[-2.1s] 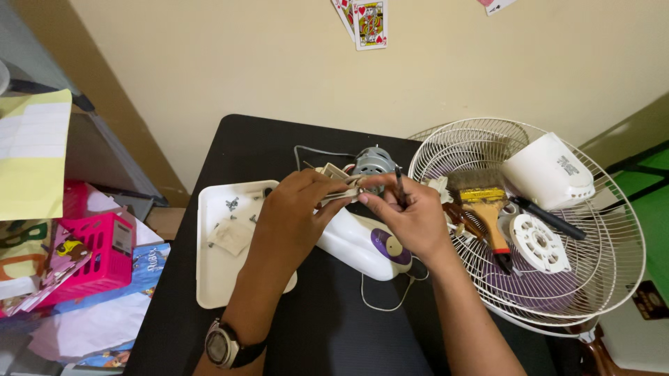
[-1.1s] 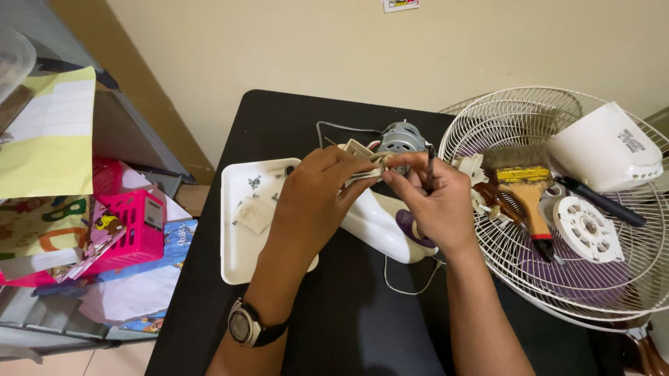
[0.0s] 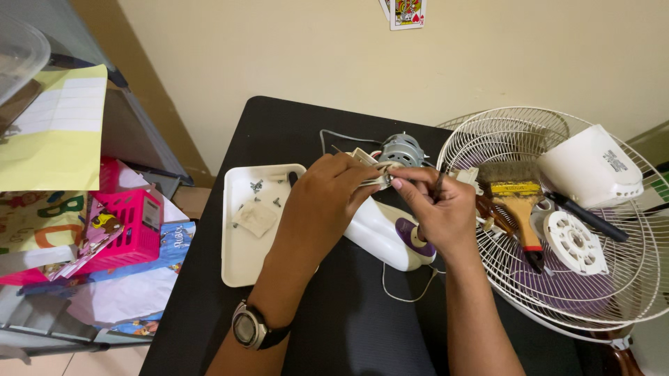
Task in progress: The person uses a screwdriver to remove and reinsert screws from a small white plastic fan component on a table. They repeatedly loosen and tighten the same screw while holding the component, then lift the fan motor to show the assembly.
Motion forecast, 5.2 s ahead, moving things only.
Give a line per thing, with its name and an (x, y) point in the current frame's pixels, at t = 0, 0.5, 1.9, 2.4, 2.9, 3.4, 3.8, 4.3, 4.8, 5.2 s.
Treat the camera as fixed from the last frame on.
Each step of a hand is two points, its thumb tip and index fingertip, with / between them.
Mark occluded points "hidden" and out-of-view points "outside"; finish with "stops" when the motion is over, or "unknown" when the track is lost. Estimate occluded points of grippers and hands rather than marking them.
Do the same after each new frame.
small white plastic link arm: (370, 182) (372, 182) (374, 180) (374, 181) (379, 180) (379, 180) (380, 181) (381, 181) (385, 175) (384, 176)
right hand: (397, 184)/(396, 172) (396, 184)/(393, 175) (393, 184)/(390, 173) (392, 184)/(392, 174) (391, 184)/(392, 167) (396, 184)/(390, 171) (394, 182)/(391, 172) (393, 182)/(392, 172) (404, 180)/(403, 170) (407, 178)/(408, 167)

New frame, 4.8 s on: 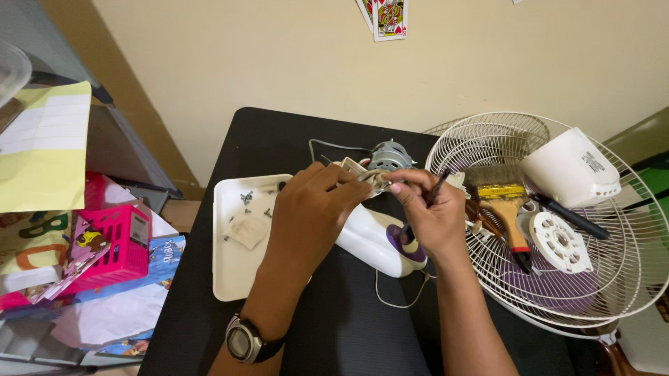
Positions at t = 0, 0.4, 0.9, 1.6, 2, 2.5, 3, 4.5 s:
red and black screwdriver: (431, 196) (436, 196) (432, 197) (427, 198) (425, 198) (423, 196) (422, 196) (419, 181)
small white plastic link arm: (373, 184) (372, 185) (371, 184) (370, 190) (370, 190) (363, 190) (357, 189) (352, 197)

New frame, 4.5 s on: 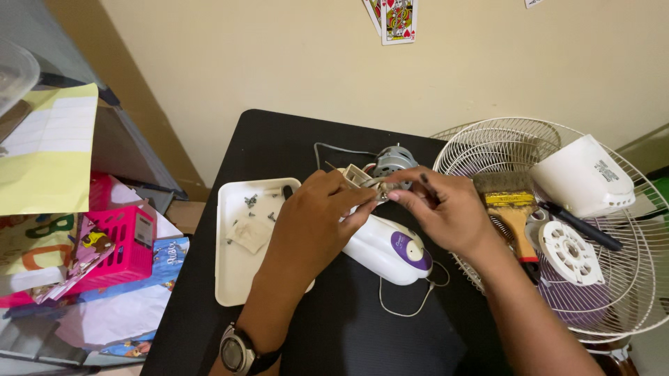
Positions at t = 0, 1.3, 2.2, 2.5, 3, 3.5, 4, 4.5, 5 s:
red and black screwdriver: (429, 188) (422, 183) (424, 186) (431, 180) (426, 183) (427, 187) (430, 177) (542, 166) (537, 139)
right hand: (395, 196)/(392, 182) (392, 198)/(390, 186) (391, 199)/(389, 188) (393, 197)/(390, 180) (391, 199)/(387, 180) (391, 199)/(390, 188) (436, 180)/(424, 188) (452, 199)/(418, 174) (443, 190)/(412, 169)

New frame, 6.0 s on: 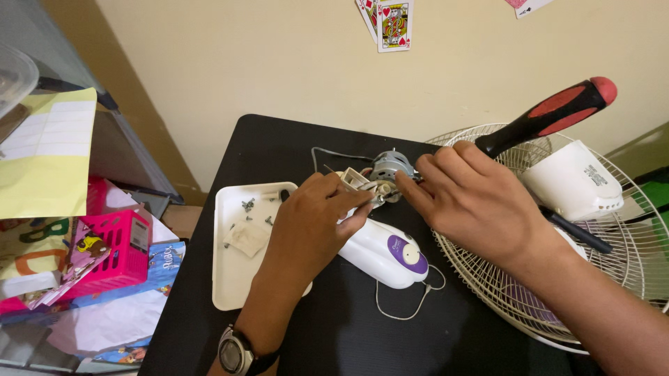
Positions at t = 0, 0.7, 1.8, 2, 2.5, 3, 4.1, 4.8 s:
red and black screwdriver: (517, 131) (509, 145) (511, 139) (511, 143) (510, 142) (503, 139) (506, 142) (497, 139)
right hand: (433, 188)/(405, 166) (426, 193)/(410, 179) (424, 195)/(405, 187) (423, 196)/(407, 187) (420, 197)/(410, 190) (415, 189)/(399, 183) (418, 199)/(416, 197) (415, 199)/(409, 193)

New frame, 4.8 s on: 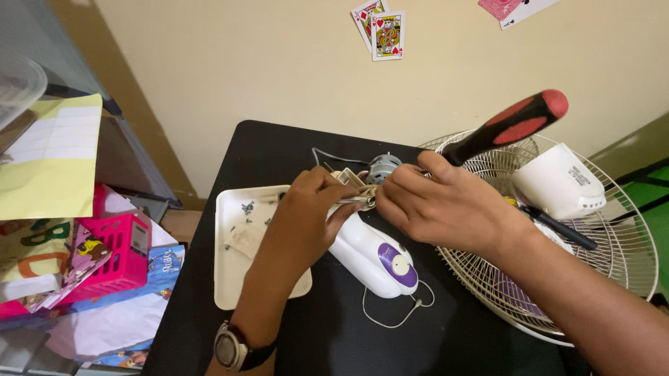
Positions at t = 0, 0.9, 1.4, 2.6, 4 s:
red and black screwdriver: (479, 142) (474, 143) (475, 143) (503, 220) (493, 230)
white and purple fan body: (371, 256) (367, 256) (366, 256) (366, 256) (387, 260)
small white plastic link arm: (351, 200) (342, 200) (342, 198) (350, 198) (382, 201)
left hand: (361, 208)/(358, 190) (352, 206)/(348, 194) (351, 204)/(347, 194) (348, 203)/(344, 191) (397, 220)/(404, 207)
right hand: (404, 199)/(399, 193) (400, 201)/(398, 193) (394, 204)/(397, 198) (423, 200)/(409, 179) (490, 183)/(479, 172)

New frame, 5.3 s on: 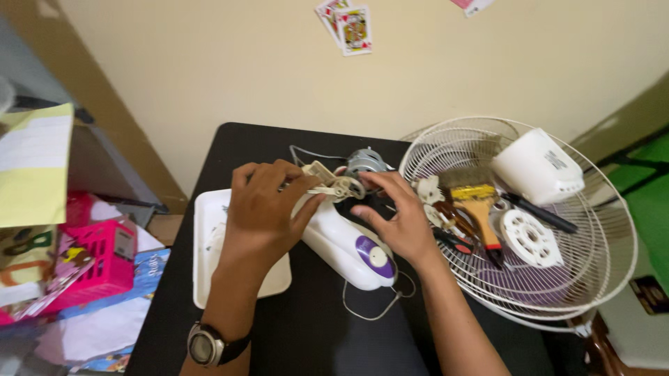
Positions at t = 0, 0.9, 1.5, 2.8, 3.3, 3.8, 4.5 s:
small white plastic link arm: (326, 191) (318, 195) (311, 172) (309, 182) (306, 190) (322, 166) (324, 187)
left hand: (320, 197)/(314, 181) (321, 202)/(310, 193) (311, 183)/(303, 154) (299, 186)/(294, 170) (297, 195)/(295, 182) (312, 179)/(304, 138) (322, 193)/(323, 175)
right hand: (354, 213)/(361, 175) (330, 196)/(340, 174) (330, 204)/(333, 175) (335, 203)/(339, 175) stops

